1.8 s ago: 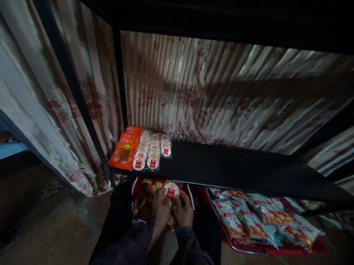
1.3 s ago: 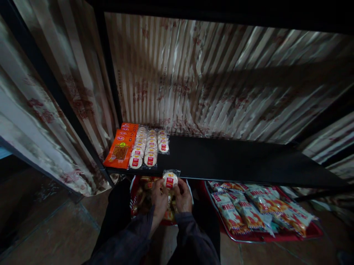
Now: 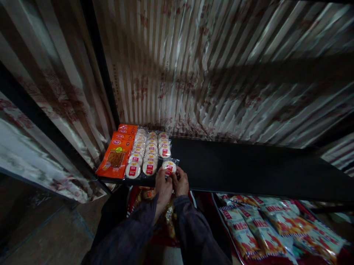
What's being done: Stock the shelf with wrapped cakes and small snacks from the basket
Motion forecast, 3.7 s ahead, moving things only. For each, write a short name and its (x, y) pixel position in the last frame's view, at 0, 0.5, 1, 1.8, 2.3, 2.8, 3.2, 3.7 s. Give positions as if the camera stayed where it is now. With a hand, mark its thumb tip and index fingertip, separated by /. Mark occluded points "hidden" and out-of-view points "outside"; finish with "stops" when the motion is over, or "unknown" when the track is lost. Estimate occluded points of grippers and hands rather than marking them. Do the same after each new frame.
round white wrapped cake with red label: (169, 169) (168, 161) (167, 158) (166, 158) (164, 158) stops
left hand: (167, 178)/(169, 171) (168, 170)/(169, 163) (168, 168)/(169, 161) (168, 178)/(170, 166) (166, 174)/(166, 163) (165, 172)/(167, 162) (165, 174)/(168, 162) (167, 167)/(166, 158)
right hand: (174, 173)/(175, 167) (173, 165)/(173, 161) (171, 162)/(172, 158) (170, 161)/(171, 157) (169, 161)/(170, 156) (168, 160)/(171, 155) (168, 157)/(172, 154) unknown

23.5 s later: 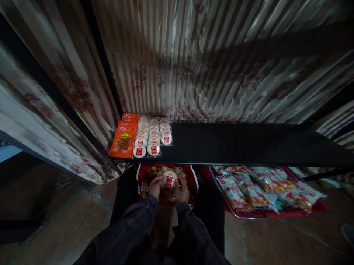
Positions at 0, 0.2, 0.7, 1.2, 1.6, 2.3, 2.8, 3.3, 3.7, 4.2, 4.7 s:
round white wrapped cake with red label: (170, 179) (171, 175) (171, 161) (169, 153) (169, 148) (169, 144) stops
left hand: (163, 181)/(165, 178) (164, 178)/(166, 176) (165, 168)/(167, 166) (165, 161)/(167, 157) (167, 157)/(170, 154) (171, 156)/(174, 150) (170, 156)/(172, 146) (168, 157)/(171, 148) (168, 157)/(170, 149) (168, 158)/(171, 149) (168, 171)/(173, 162)
right hand: (176, 180)/(176, 178) (176, 178)/(177, 174) (176, 164)/(176, 160) (175, 155)/(174, 152) (175, 152)/(175, 149) (175, 147)/(174, 145) (173, 146)/(172, 144) (173, 145)/(174, 141) (173, 144)/(174, 141) (173, 145)/(174, 142) (177, 151)/(176, 148)

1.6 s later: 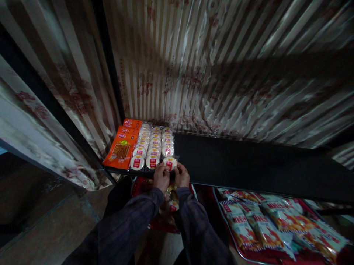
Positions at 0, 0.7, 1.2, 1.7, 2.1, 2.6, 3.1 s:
round white wrapped cake with red label: (170, 163) (170, 158) stops
left hand: (167, 174)/(170, 170) (171, 172)/(174, 166) (170, 172)/(173, 161) (168, 173)/(171, 162) (167, 173)/(171, 163) (167, 174)/(171, 164) (166, 189)/(172, 178)
right hand: (176, 167)/(175, 164) (176, 162)/(175, 159) (174, 160)/(173, 157) (174, 158)/(176, 154) (174, 158)/(175, 154) (173, 159)/(176, 155) (178, 167)/(177, 163)

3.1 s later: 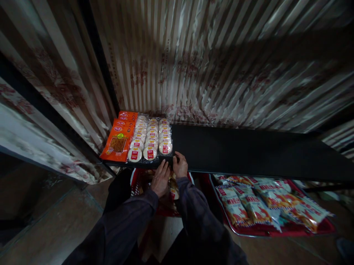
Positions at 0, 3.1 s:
left hand: (165, 178)/(170, 168) (159, 195)/(160, 195)

